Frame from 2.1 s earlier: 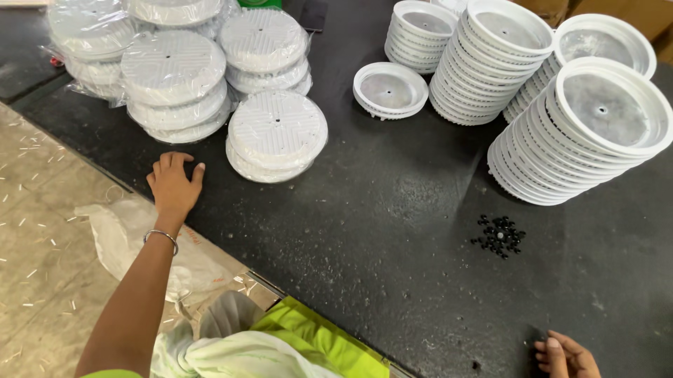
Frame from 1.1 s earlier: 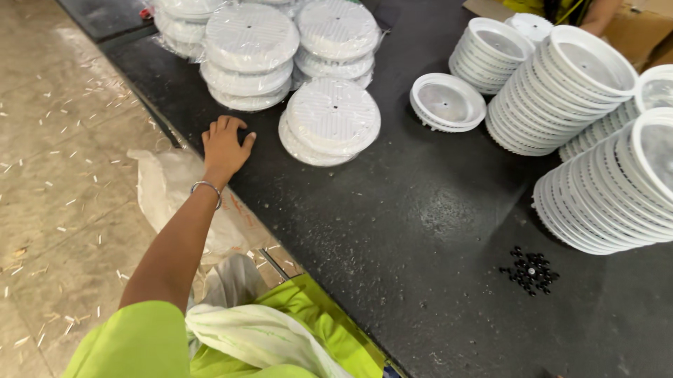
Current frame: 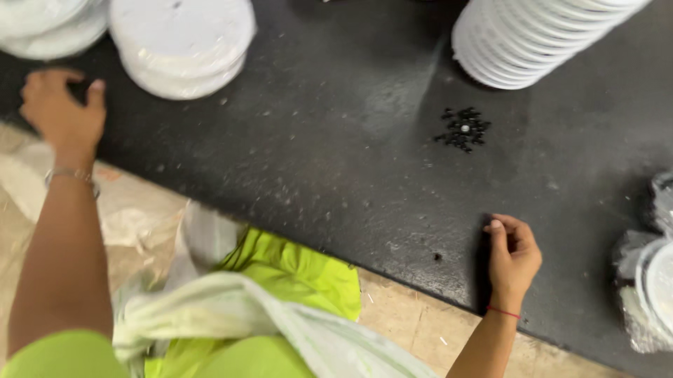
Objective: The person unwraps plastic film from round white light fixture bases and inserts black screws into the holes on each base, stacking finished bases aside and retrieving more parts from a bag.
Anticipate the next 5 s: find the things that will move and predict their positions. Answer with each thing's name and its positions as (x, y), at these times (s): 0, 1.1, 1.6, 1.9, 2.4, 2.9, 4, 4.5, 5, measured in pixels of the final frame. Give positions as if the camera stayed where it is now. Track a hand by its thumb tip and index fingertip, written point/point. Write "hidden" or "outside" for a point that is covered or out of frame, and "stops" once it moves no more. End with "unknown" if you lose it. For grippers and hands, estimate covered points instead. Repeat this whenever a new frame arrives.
right hand: (497, 222)/(497, 217) (565, 160)/(561, 155) (529, 163)/(529, 161) (529, 155)/(529, 151) (579, 139)/(577, 133) (580, 137)/(578, 136) outside outside outside

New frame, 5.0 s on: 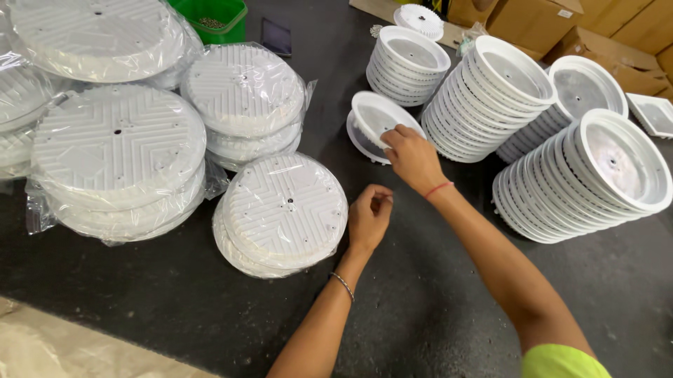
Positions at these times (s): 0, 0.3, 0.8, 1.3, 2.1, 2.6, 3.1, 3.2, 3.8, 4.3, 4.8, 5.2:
small white round housing with metal plate: (387, 122) (392, 40) (421, 36) (431, 53) (437, 49) hidden hidden hidden hidden hidden hidden hidden
small white round housing with metal plate: (367, 142) (367, 142) (367, 142) (367, 142) (391, 56) (429, 34) hidden hidden hidden hidden hidden hidden
left hand: (390, 197)/(389, 194) (387, 197)/(387, 193) (391, 201)/(391, 198) (388, 200)/(388, 196) (391, 202)/(391, 197) (389, 199)/(390, 196) (384, 199)/(383, 195) (383, 199)/(382, 195) (372, 193)/(372, 190) (375, 196)/(375, 192) (378, 204)/(379, 200) (383, 203)/(383, 200)
right hand: (390, 150)/(385, 140) (395, 72)/(391, 63) (413, 53)/(407, 46) (399, 75)/(402, 57) (396, 94)/(393, 82) (427, 37)/(419, 29) (395, 83)/(398, 73) (388, 133)/(388, 118) (500, 280)/(499, 272) (505, 262)/(504, 255) (511, 265)/(510, 260) (556, 255)/(554, 250)

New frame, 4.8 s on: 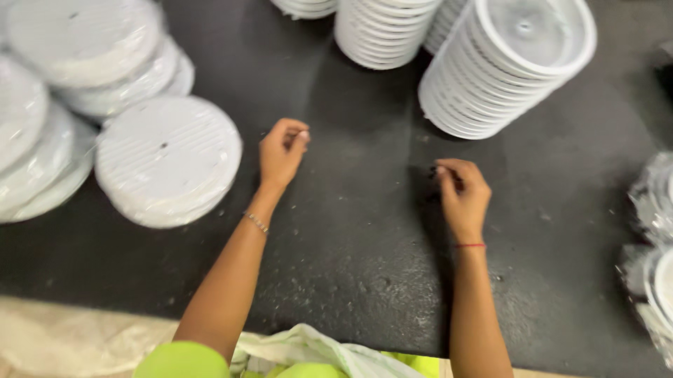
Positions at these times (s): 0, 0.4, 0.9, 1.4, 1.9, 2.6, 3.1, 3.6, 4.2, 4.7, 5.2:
tall stack of white round housings: (501, 61) (501, 61) (501, 61) (501, 61) (374, 69) (272, 5) (259, 8) outside outside outside outside
left hand: (304, 133)/(304, 129) (308, 132)/(308, 128) (309, 134)/(309, 130) (316, 134)/(315, 131) (309, 121)/(297, 109) (298, 121)/(275, 100) (285, 120)/(273, 105) (281, 120)/(272, 108) (282, 123)/(275, 113) (286, 122)/(282, 114) (289, 115)/(291, 111)
right hand: (442, 169)/(441, 163) (495, 149)/(494, 145) (552, 60)/(518, 53) (506, 77)/(488, 73) (431, 96)/(414, 84) (330, 14)/(318, 8) (288, 61)/(309, 23) (260, 72)/(298, 18) (244, 26)/outside (262, 26)/outside (398, 123)/(404, 102)

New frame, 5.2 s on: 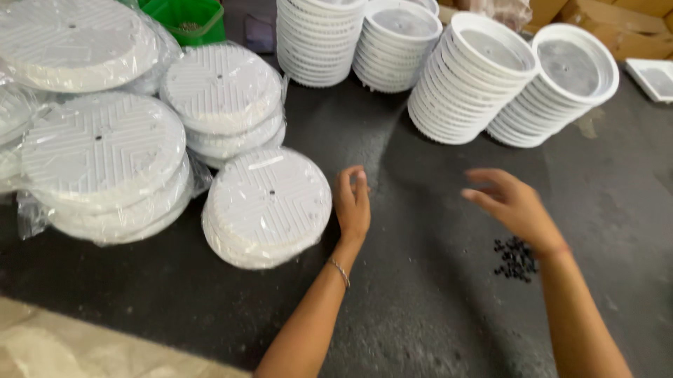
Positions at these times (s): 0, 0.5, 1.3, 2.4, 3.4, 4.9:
plastic-wrapped white round fixture base: (270, 201) (270, 201) (270, 201) (270, 201) (266, 183) (424, 264)
left hand: (362, 172)/(362, 168) (400, 191)/(399, 187) outside outside (216, 165)/(223, 175) (435, 256)/(436, 243)
right hand: (469, 192)/(473, 173) (579, 248)/(578, 244) (570, 242)/(568, 238) (564, 239)/(559, 232) (336, 189)/(327, 183) (442, 258)/(445, 229)

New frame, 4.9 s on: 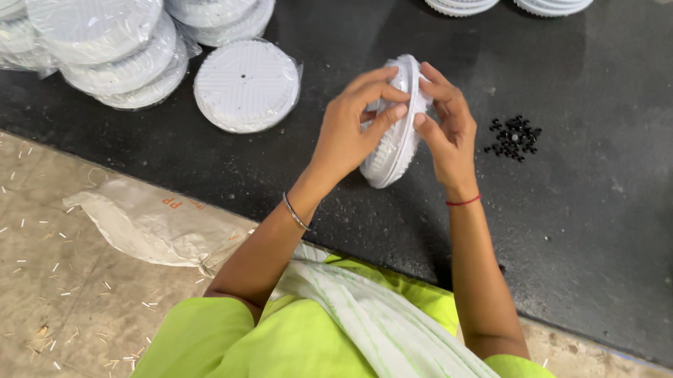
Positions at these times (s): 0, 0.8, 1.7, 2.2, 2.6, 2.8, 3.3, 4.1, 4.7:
plastic-wrapped white round fixture base: (395, 121) (397, 123) (381, 129) (393, 143) (373, 134) (374, 137) (376, 140) (370, 147) (362, 137)
left hand: (403, 108)/(405, 94) (410, 130)/(396, 80) (375, 118)/(368, 113) (383, 127)/(370, 89) (388, 151)/(370, 80) (390, 156)/(372, 89) (395, 97)/(384, 65) (394, 93)/(389, 87) (386, 56)/(384, 34)
right hand: (418, 119)/(422, 86) (426, 132)/(422, 68) (436, 110)/(431, 116) (421, 115)/(405, 79) (420, 148)/(418, 77) (427, 134)/(423, 74) (411, 132)/(420, 85) (412, 139)/(420, 80) (415, 107)/(417, 108)

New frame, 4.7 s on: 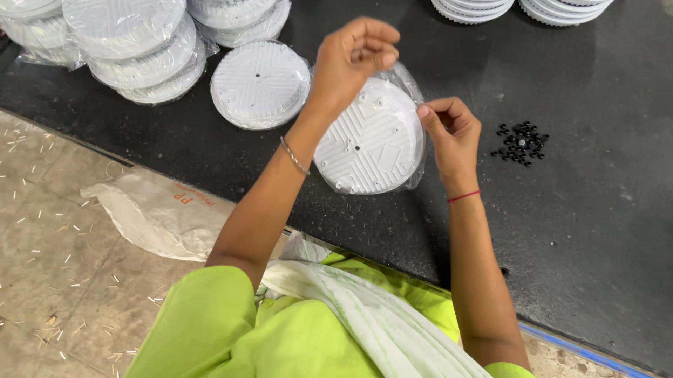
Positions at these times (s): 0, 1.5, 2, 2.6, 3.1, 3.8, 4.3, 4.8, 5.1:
plastic-wrapped white round fixture base: (369, 136) (393, 111) (397, 119) (389, 121) (392, 122) (393, 128) (390, 131) (380, 133) (377, 139)
left hand: (395, 57)/(394, 36) (397, 83)/(399, 53) (405, 107)/(421, 69) (396, 114)/(410, 73) (399, 123)/(406, 86) (401, 112)/(401, 95) (397, 124)/(406, 84) (387, 136)/(395, 83) (375, 155)/(383, 86)
right hand: (422, 108)/(424, 110) (413, 117)/(412, 98) (423, 118)/(427, 80) (415, 122)/(409, 100) (418, 121)/(417, 107) (419, 121)/(417, 109) (419, 155)/(409, 138) (403, 123)/(408, 97) (402, 121)/(403, 112)

